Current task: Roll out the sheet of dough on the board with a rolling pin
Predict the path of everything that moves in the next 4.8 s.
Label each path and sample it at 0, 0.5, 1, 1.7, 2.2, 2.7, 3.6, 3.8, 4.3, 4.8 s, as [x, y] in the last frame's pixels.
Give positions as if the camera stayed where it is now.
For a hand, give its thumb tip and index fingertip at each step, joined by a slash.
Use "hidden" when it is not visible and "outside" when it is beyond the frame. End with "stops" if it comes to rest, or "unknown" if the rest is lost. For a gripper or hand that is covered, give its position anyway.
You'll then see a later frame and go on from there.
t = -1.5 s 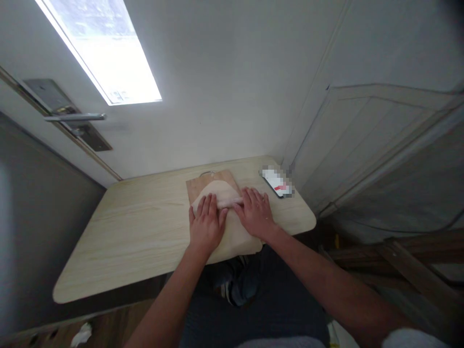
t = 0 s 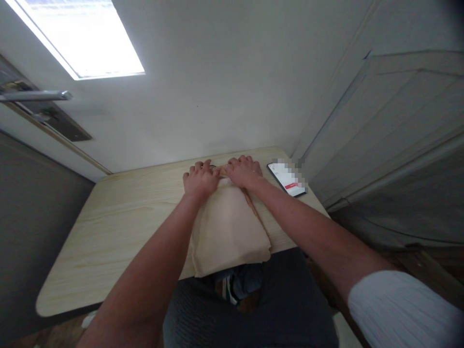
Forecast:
wooden rolling pin: [223, 183] [222, 180] [222, 177] [221, 176] [223, 182] [226, 190] [210, 215] [212, 208] [212, 202] [211, 198]
left hand: [218, 169]/[210, 161] [215, 165]/[212, 164] [210, 159]/[207, 163] [208, 157]/[204, 161] [211, 170]/[209, 168] [217, 181]/[216, 174] [203, 233]/[195, 216] [206, 220]/[199, 201] [201, 197]/[194, 187] [197, 189]/[193, 180]
right hand: [227, 166]/[231, 164] [225, 162]/[230, 161] [225, 159]/[230, 161] [222, 158]/[231, 160] [230, 167]/[238, 168] [233, 186]/[247, 183] [220, 200]/[226, 192] [215, 198]/[223, 185] [209, 183]/[214, 175] [206, 174]/[215, 170]

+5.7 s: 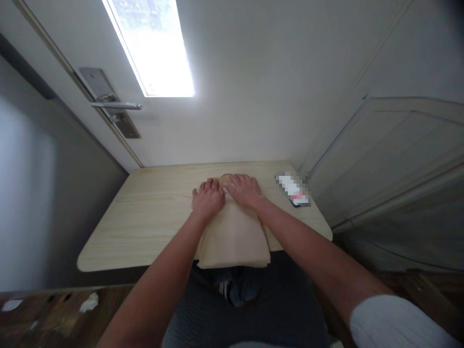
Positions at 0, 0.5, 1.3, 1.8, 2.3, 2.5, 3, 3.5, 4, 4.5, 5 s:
wooden rolling pin: [227, 196] [227, 193] [226, 191] [226, 189] [225, 188] [224, 187] [225, 189] [227, 190] [230, 193] [243, 200] [235, 200]
left hand: [221, 189]/[219, 182] [222, 186]/[220, 179] [220, 178]/[216, 180] [218, 175]/[215, 178] [217, 173]/[215, 177] [217, 172]/[215, 177] [217, 173]/[215, 178] [221, 180]/[219, 177] [226, 190]/[221, 194] [241, 197]/[234, 201] [227, 191]/[228, 182]
right hand: [226, 185]/[230, 179] [228, 179]/[232, 179] [224, 171]/[232, 175] [222, 168]/[232, 175] [220, 164]/[231, 174] [219, 164]/[231, 172] [219, 164]/[232, 173] [228, 170]/[234, 175] [233, 185]/[238, 185] [250, 195]/[253, 200] [242, 190]/[248, 183]

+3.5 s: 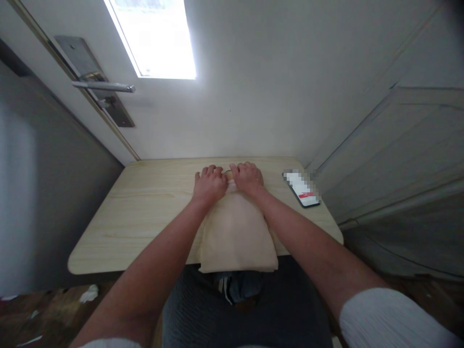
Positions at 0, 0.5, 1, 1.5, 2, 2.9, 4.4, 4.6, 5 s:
wooden rolling pin: [231, 187] [235, 190] [249, 199] [239, 199] [239, 197] [238, 193] [236, 188] stops
pale sheet of dough: [236, 230] [236, 230] [236, 230] [236, 230] [236, 230] [245, 228] stops
left hand: [224, 175]/[223, 172] [231, 187]/[224, 191] [247, 196]/[238, 199] [231, 189]/[232, 179] [236, 182]/[236, 173] [231, 178]/[226, 175] [228, 170]/[221, 173] [228, 169]/[221, 173] [228, 165]/[222, 171]
right hand: [232, 166]/[238, 171] [238, 182]/[243, 181] [257, 194]/[259, 199] [248, 187]/[255, 180] [248, 181]/[253, 181] [241, 175]/[249, 176] [241, 162]/[249, 165] [241, 160]/[249, 164] [241, 157]/[248, 162]

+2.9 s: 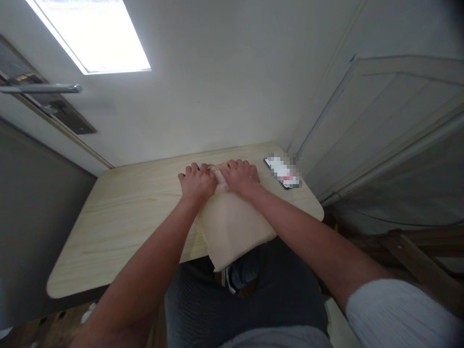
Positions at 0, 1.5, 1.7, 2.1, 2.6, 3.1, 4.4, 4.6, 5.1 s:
wooden rolling pin: [221, 187] [219, 181] [219, 181] [219, 179] [221, 182] [221, 184] [217, 177] stops
left hand: [211, 172]/[207, 170] [208, 165]/[202, 169] [208, 164]/[202, 169] [207, 160]/[203, 167] [208, 165]/[205, 170] [209, 171]/[206, 172] [207, 163]/[204, 168] stops
right hand: [221, 168]/[230, 167] [219, 154]/[229, 157] [219, 153]/[229, 156] [218, 150]/[228, 154] [223, 158]/[230, 163] [226, 172]/[228, 166] [220, 160]/[223, 160] [219, 158]/[223, 159] [216, 156]/[222, 159]

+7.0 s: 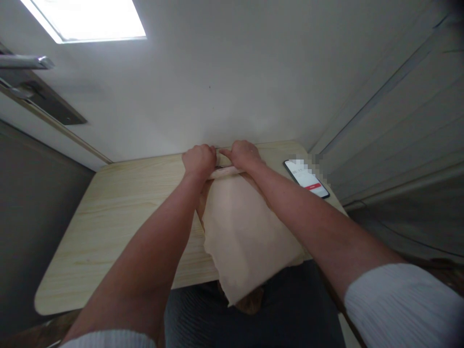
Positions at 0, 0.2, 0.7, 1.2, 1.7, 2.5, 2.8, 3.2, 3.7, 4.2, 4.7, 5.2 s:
wooden rolling pin: [226, 173] [226, 173] [226, 175] [228, 179] [231, 186] [225, 177] [224, 176] [223, 173] [221, 172] [220, 171] [223, 173] [226, 176]
left hand: [212, 147]/[206, 155] [212, 147]/[206, 155] [213, 151]/[207, 159] [214, 167]/[211, 164] [220, 183]/[216, 174] [213, 170]/[209, 171] [212, 164]/[209, 171] [210, 157]/[205, 166] [208, 154]/[202, 163] [206, 153]/[201, 161] [208, 157]/[206, 160] [216, 168]/[213, 164]
right hand: [219, 149]/[233, 152] [219, 147]/[233, 152] [225, 145]/[235, 155] [233, 159]/[240, 160] [239, 174]/[243, 170] [226, 157]/[233, 159] [221, 154]/[231, 158] [216, 151]/[230, 156] [211, 148]/[227, 151] [211, 146]/[226, 150] [216, 145]/[230, 152] [230, 154]/[236, 156]

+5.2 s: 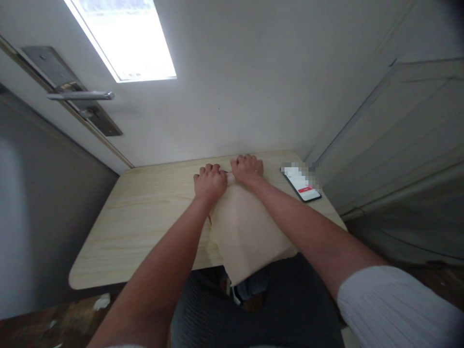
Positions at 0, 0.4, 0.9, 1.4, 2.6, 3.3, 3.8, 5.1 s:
wooden rolling pin: [231, 179] [234, 182] [240, 193] [244, 200] [249, 222] [267, 215] [254, 222] [251, 225]
pale sheet of dough: [249, 229] [249, 229] [249, 229] [247, 228] [223, 236] [214, 226] [214, 222] [216, 217]
wooden cutting board with metal handle: [240, 212] [240, 212] [240, 212] [238, 214] [228, 217] [231, 216] stops
left hand: [223, 172]/[220, 169] [231, 180]/[231, 174] [240, 196]/[233, 185] [243, 213]/[222, 186] [231, 213]/[221, 194] [250, 243]/[243, 217] [242, 252]/[245, 229] [261, 192]/[263, 181]
right hand: [234, 160]/[239, 162] [239, 168]/[242, 170] [244, 184]/[249, 178] [254, 204]/[260, 196] [261, 246]/[264, 241] [276, 237]/[281, 237] [262, 240]/[269, 240] [256, 239]/[263, 243]

